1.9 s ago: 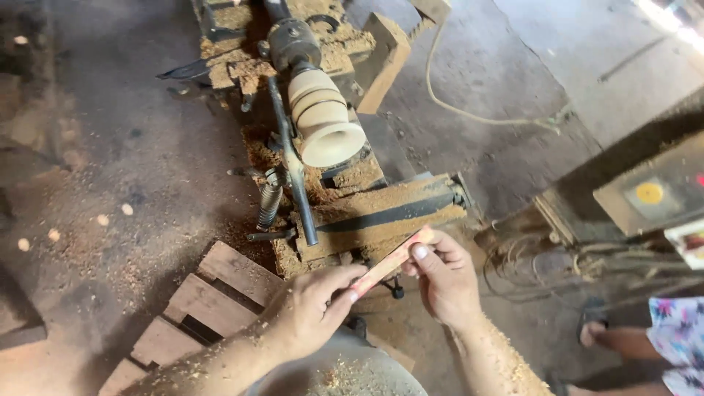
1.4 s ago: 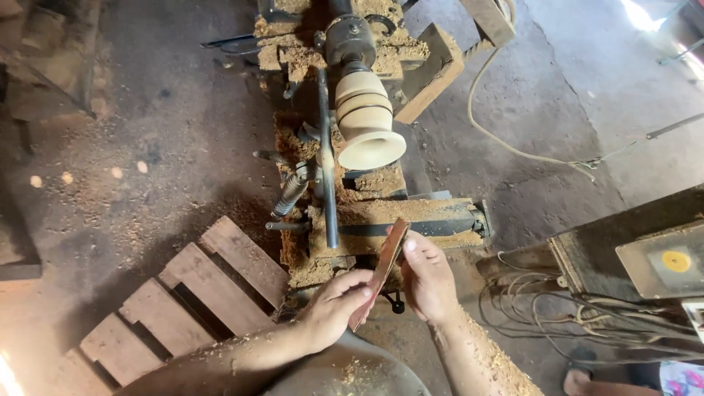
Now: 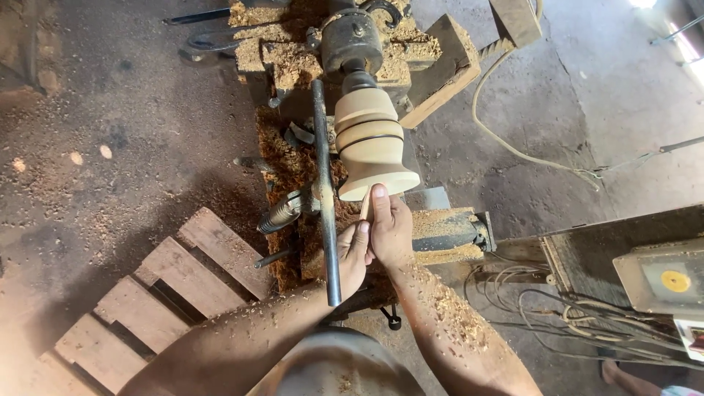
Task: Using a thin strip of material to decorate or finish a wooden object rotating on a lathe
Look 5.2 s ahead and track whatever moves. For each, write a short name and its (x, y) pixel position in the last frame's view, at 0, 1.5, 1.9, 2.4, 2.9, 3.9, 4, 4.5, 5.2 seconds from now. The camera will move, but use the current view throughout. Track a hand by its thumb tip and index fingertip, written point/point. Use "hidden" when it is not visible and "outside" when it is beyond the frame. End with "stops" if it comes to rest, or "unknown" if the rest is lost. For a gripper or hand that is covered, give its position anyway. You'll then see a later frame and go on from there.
folded reddish sandpaper strip: (365, 215) (365, 215) (366, 216) (362, 218) (364, 214) (310, 327) (298, 298) (302, 211) (310, 188)
left hand: (365, 224)/(374, 249) (363, 222)/(372, 245) (363, 225)/(369, 250) (358, 226)/(363, 254) (363, 222)/(370, 247) (290, 334)/(299, 332) (272, 305)/(297, 274) (283, 222)/(309, 197) (290, 187)/(318, 170)
right hand: (383, 189)/(374, 213) (385, 190)/(375, 212) (383, 194)/(371, 216) (378, 198)/(367, 219) (380, 192)/(371, 211) (341, 327)/(335, 347) (329, 292)/(328, 306) (326, 199)/(318, 225) (343, 187)/(337, 206)

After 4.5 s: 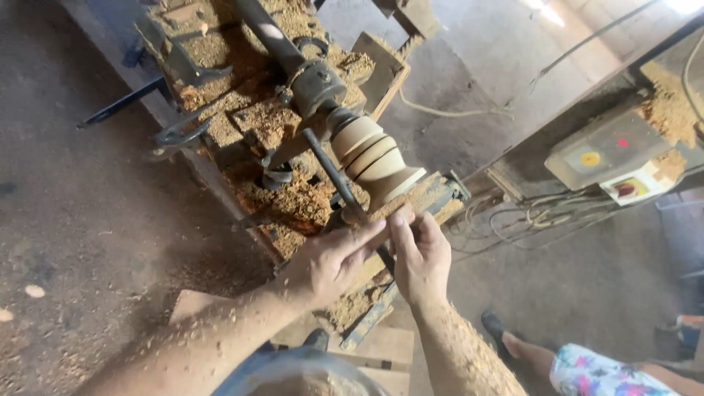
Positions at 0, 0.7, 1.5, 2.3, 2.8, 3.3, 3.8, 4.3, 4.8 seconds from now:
folded reddish sandpaper strip: (381, 232) (367, 212) (379, 212) (370, 210) (371, 202) (370, 193) (373, 198) (380, 201) (374, 192)
left hand: (365, 248)/(382, 219) (351, 220)/(374, 195) (362, 227)/(384, 204) (347, 221)/(373, 195) (354, 215)/(386, 182) (358, 205)/(383, 185) (358, 217)/(388, 192) (367, 213)/(382, 186) (360, 218)/(374, 206)
right hand: (399, 214)/(398, 236) (390, 199)/(390, 216) (394, 199)/(391, 218) (391, 201)/(389, 219) (366, 211)/(370, 209) (359, 206)/(363, 199) (358, 215)/(362, 204) (399, 218)/(404, 192) (353, 200)/(385, 176)

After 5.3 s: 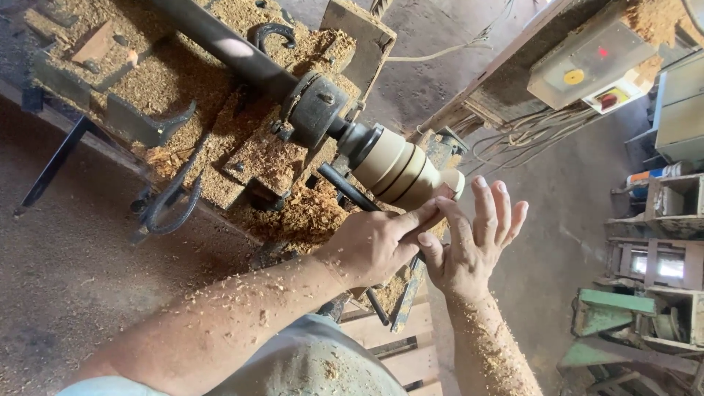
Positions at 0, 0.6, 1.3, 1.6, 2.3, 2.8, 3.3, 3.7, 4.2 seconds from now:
folded reddish sandpaper strip: (427, 220) (425, 221) (425, 220) (419, 225) (274, 316) (224, 323) (162, 333) (174, 325) (167, 327)
left hand: (423, 236)/(436, 209) (424, 234)/(436, 199) (417, 240)/(431, 212) (411, 249)/(438, 208) (262, 343)/(276, 306) (211, 355)/(235, 309) (132, 368)/(176, 332) (135, 365)/(188, 326) (156, 352)/(175, 318)
right hand: (418, 240)/(438, 200) (416, 240)/(438, 199) (414, 238)/(436, 201) (412, 240)/(437, 201) (336, 360)/(334, 353) (319, 320)/(323, 322) (311, 311)/(311, 306) (329, 324)/(324, 319) (348, 362)/(342, 368)

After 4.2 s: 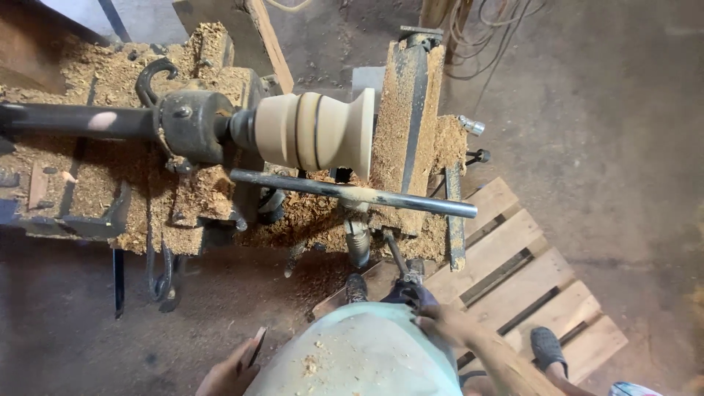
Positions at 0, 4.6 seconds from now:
turned wooden vase with dark rings: (313, 132) (333, 129)
right hand: (415, 317)/(417, 322) (383, 112)/(373, 121)

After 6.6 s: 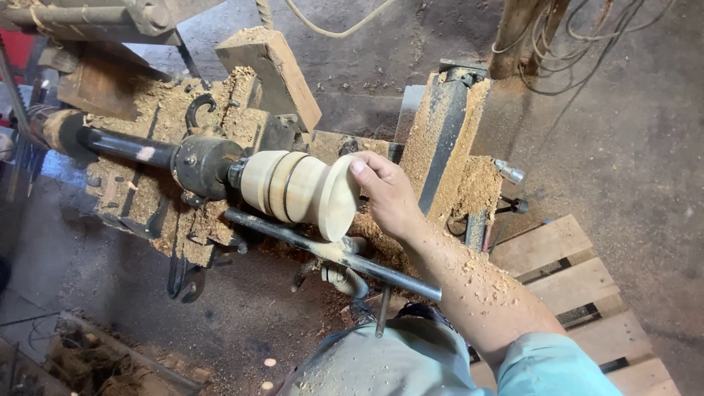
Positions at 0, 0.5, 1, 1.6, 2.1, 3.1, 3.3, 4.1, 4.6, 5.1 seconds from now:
folded reddish sandpaper strip: hidden hidden hidden (301, 371) (296, 365) (176, 376) (173, 381) (225, 379) (234, 376) (221, 360)
right hand: (354, 161)/(339, 164) (356, 166)/(336, 166) (328, 169)/(312, 160) (318, 184)/(307, 163) (313, 160)/(301, 154) (149, 392)/(162, 382) (173, 380)/(175, 379) (223, 394)/(233, 385) (337, 336)/(336, 327) (385, 298)/(379, 300)

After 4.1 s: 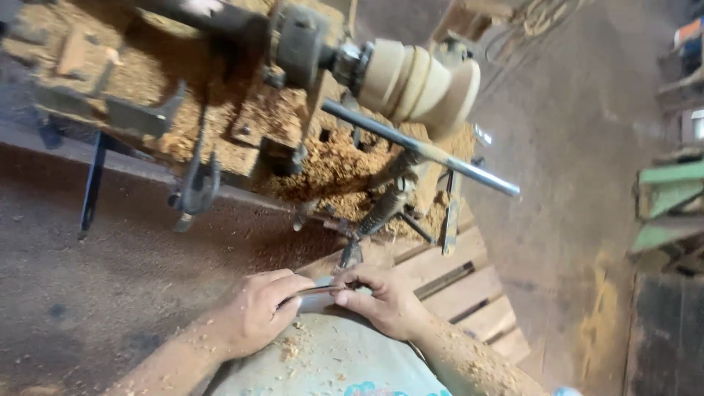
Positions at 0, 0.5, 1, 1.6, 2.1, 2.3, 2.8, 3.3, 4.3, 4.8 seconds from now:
folded reddish sandpaper strip: (315, 291) (302, 298) (262, 292) (275, 290) (375, 252) (429, 212) (455, 137) (454, 128) stops
left hand: (297, 300)/(315, 287) (303, 302)/(310, 295) (266, 299)/(268, 290) (276, 296)/(281, 269) (370, 277)/(379, 243) (413, 232)/(430, 198) (448, 141)/(470, 110) (446, 140)/(467, 103) (443, 134)/(467, 102) (440, 137)/(466, 101)
right hand: (338, 297)/(333, 293) (355, 271)/(348, 265) (365, 249)/(361, 250) (366, 251)/(361, 252) (396, 254)/(387, 250) (453, 202)/(442, 203) (472, 115)/(478, 122) (467, 106)/(475, 119) stops

